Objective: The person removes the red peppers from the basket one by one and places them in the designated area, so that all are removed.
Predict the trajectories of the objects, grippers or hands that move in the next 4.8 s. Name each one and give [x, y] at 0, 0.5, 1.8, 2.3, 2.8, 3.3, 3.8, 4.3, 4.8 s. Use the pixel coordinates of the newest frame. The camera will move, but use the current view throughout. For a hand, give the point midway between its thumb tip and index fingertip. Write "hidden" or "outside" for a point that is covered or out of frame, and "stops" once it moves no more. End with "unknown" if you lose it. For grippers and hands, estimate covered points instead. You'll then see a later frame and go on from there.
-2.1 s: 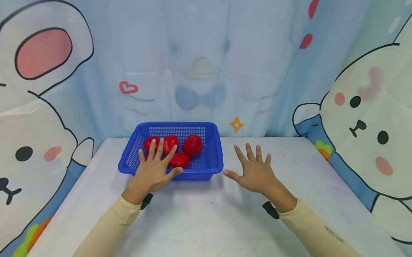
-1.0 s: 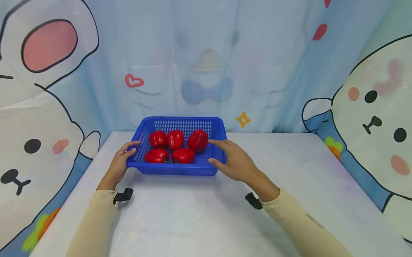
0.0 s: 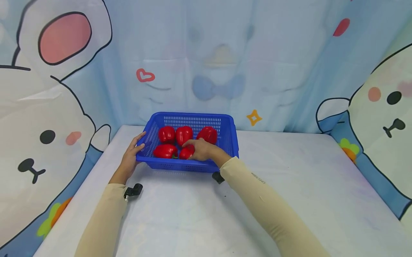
red bell pepper: [188, 152] [190, 147] [247, 136] [251, 137] [254, 137] [254, 132] stops
right hand: [198, 152] [201, 144] [262, 129] [268, 131] [274, 129] [250, 111] [220, 125] [210, 125] [211, 135]

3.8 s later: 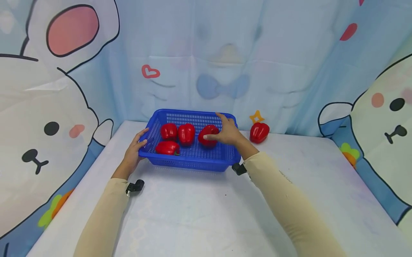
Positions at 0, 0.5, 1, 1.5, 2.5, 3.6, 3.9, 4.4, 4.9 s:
red bell pepper: [209, 136] [209, 136] [207, 136] [206, 134] [223, 116] [275, 136] [278, 137] stops
right hand: [223, 125] [213, 124] [213, 134] [216, 135] [237, 112] [295, 133] [297, 136] [301, 134] [281, 107]

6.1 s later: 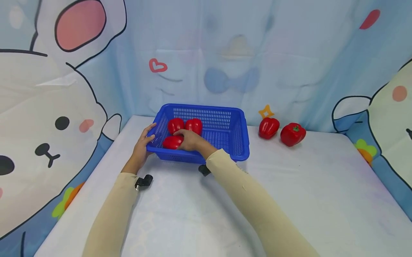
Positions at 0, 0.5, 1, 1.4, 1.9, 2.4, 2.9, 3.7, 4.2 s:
red bell pepper: [173, 143] [176, 140] [194, 134] [205, 140] [201, 141] [204, 130] [225, 119] [320, 114] [320, 135]
right hand: [189, 141] [191, 139] [208, 133] [216, 135] [211, 137] [218, 127] [240, 117] [336, 110] [337, 133]

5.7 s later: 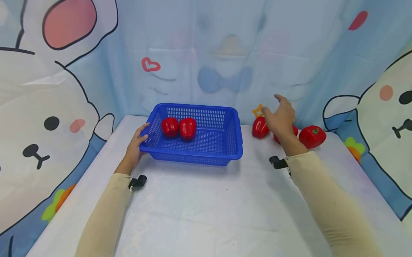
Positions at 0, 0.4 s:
right hand: [279, 102] [227, 105]

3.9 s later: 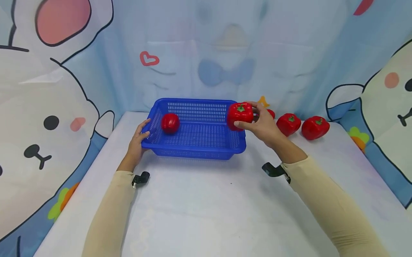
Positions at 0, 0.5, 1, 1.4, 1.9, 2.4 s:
red bell pepper: hidden [266, 134] [264, 141] [264, 140] [263, 143] hidden

